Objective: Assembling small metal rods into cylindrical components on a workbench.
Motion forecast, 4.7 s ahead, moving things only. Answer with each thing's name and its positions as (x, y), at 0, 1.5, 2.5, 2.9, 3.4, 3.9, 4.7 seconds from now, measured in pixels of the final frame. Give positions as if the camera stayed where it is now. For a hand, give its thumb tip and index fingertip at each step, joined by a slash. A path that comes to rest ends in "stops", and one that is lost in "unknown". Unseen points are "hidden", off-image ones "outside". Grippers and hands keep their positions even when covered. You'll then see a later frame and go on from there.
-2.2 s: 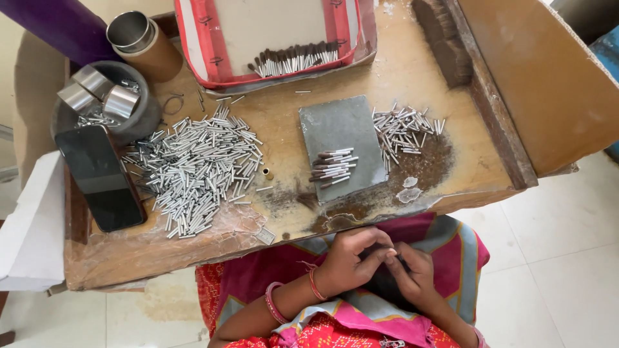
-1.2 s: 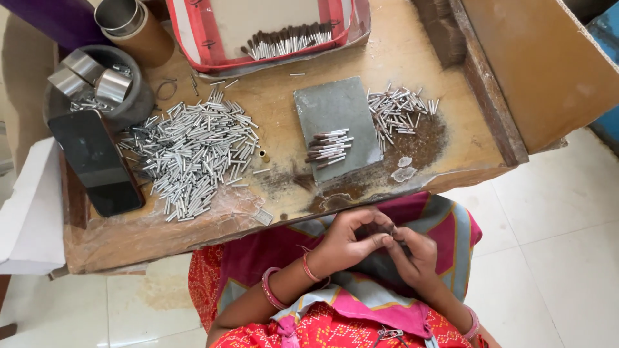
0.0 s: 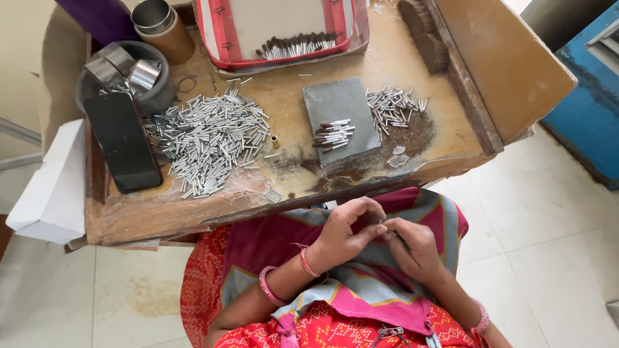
tuft of brown bristles: (395, 235) (428, 155) (416, 205) (411, 222) (414, 230) (417, 231) (409, 231)
small silver metal tube: hidden (412, 146) (399, 191) (395, 206) (400, 216) (409, 221) (398, 217)
left hand: (382, 226)/(379, 218) (399, 143)/(399, 144) (394, 185)/(392, 184) (385, 195)/(386, 192) (392, 208)/(393, 206) (401, 218)/(400, 213) (394, 207)/(393, 208)
right hand: (387, 233)/(384, 228) (415, 145)/(416, 145) (402, 198)/(398, 174) (399, 216)/(394, 204) (401, 219)/(406, 218) (406, 221)/(405, 218) (397, 223)/(395, 220)

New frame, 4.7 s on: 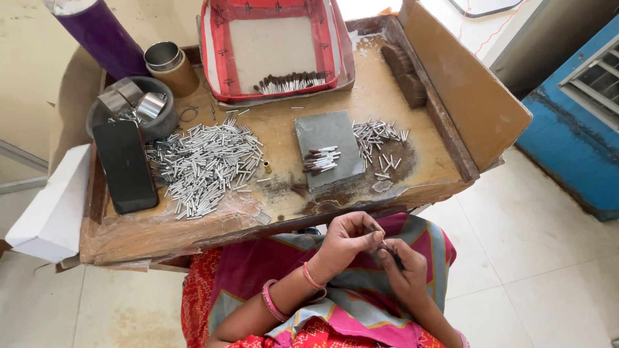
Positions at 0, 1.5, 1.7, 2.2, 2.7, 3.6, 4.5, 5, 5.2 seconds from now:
tuft of brown bristles: (395, 257) (406, 252) (401, 252) hidden hidden (394, 198) (396, 223) (397, 237) (398, 239)
small silver metal tube: (381, 243) (395, 237) (386, 237) (267, 150) hidden hidden hidden hidden hidden
small silver metal tube: hidden hidden hidden hidden (383, 166) (376, 188) (371, 211) (380, 223) (379, 223)
left hand: (378, 233)/(378, 235) (391, 239)/(386, 234) (381, 233)/(380, 231) (291, 208)/(287, 192) (298, 196)/(298, 189) (369, 191)/(359, 170) (365, 204)/(362, 202) (372, 219)/(374, 215) (372, 218)/(373, 217)
right hand: (383, 249)/(381, 247) (393, 246)/(394, 244) (388, 247)/(389, 244) (318, 148)/(308, 126) (391, 172)/(387, 163) (379, 192)/(385, 185) (377, 219)/(370, 193) (382, 227)/(385, 226) (383, 230)/(386, 230)

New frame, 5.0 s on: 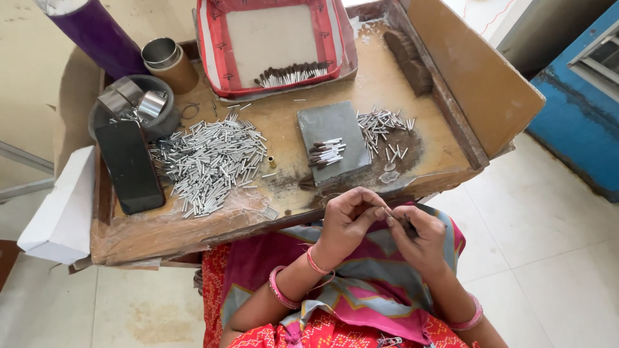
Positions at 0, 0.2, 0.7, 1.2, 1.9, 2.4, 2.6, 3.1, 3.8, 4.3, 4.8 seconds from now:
tuft of brown bristles: (406, 226) (407, 228) (405, 238) (404, 235) (398, 165) (415, 170) (416, 180) (419, 196) (422, 220) (418, 228) (419, 203)
small silver metal tube: (389, 213) (388, 213) (387, 224) (388, 224) hidden hidden hidden (337, 165) stops
small silver metal tube: hidden hidden hidden hidden (383, 160) (392, 161) (391, 172) (394, 188) (404, 205) (404, 213) (366, 193)
left hand: (380, 209)/(382, 206) (381, 208)/(382, 207) (383, 218)/(381, 214) (385, 217)/(380, 217) (345, 155)/(344, 149) (390, 151)/(388, 151) (389, 165)/(389, 166) (388, 179)/(386, 178) (396, 202)/(398, 199) (397, 210)/(397, 205) (366, 197)/(363, 195)
right hand: (390, 217)/(394, 215) (391, 220)/(394, 220) (389, 231)/(390, 228) (392, 229)/(391, 225) (391, 160)/(397, 151) (399, 161)/(402, 155) (395, 175)/(398, 170) (398, 195)/(397, 164) (405, 209)/(409, 209) (401, 215)/(402, 214) (402, 191)/(403, 191)

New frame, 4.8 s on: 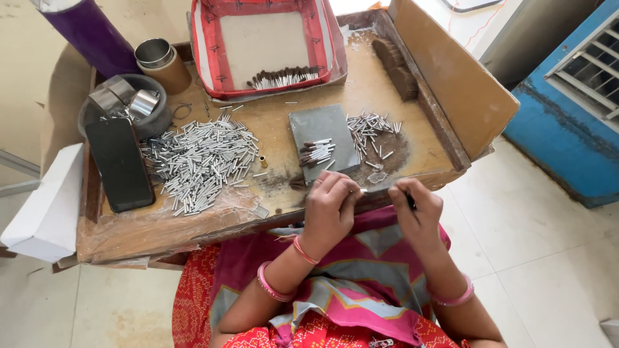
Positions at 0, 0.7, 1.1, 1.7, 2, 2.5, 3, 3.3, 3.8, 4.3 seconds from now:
tuft of brown bristles: (410, 201) (396, 193) (395, 206) (393, 225) (392, 234) (394, 230) (394, 228) hidden hidden hidden
small silver metal tube: hidden (376, 182) (372, 183) (378, 207) (368, 198) (384, 212) (386, 211) (384, 214) hidden hidden
left hand: (359, 195)/(356, 193) (373, 178)/(371, 176) (368, 177)/(367, 177) (374, 200)/(371, 200) (360, 188)/(360, 188) (379, 207)/(383, 203) (382, 210)/(390, 204) (385, 208)/(393, 202) (387, 208)/(393, 201) (382, 212)/(388, 205)
right hand: (394, 189)/(394, 190) (379, 183)/(382, 179) (380, 193)/(372, 177) (381, 215)/(379, 188) (378, 227)/(371, 214) (383, 221)/(379, 215) (383, 219)/(380, 215) (378, 224)/(378, 217) (373, 232)/(372, 221) (374, 235)/(368, 228)

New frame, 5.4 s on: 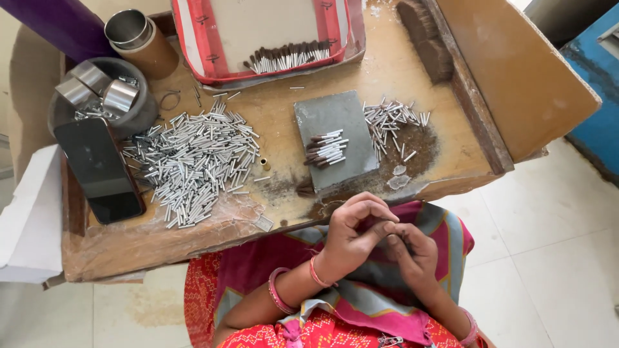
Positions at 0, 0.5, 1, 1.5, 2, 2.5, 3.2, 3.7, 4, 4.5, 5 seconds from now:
tuft of brown bristles: hidden (423, 256) (419, 255) (420, 254) (416, 255) (420, 224) (427, 180) (426, 199) (425, 211) (423, 232) (421, 241)
small silver metal tube: hidden (406, 241) (403, 244) (403, 240) (399, 242) (372, 209) hidden hidden hidden hidden hidden
small silver metal tube: (409, 157) (409, 157) (409, 157) (409, 157) (409, 157) (409, 157) (404, 170) (400, 181) (402, 202) (411, 214) (407, 226)
left hand: (391, 226)/(394, 221) (404, 245)/(408, 229) (402, 238)/(400, 237) (399, 241)/(399, 236) (396, 237)/(391, 235) (373, 211)/(369, 209) (400, 194)/(403, 183) (391, 173)/(391, 174) (394, 195)/(388, 196) (398, 218)/(403, 213) (400, 217)/(398, 218)
right hand: (390, 238)/(387, 234) (408, 246)/(405, 243) (406, 247)/(406, 245) (405, 247)/(406, 243) (401, 245)/(404, 241) (422, 173)/(421, 161) (411, 180)/(407, 179) (415, 202)/(406, 182) (406, 215)/(404, 187) (405, 222)/(407, 210) (407, 228)/(412, 228)

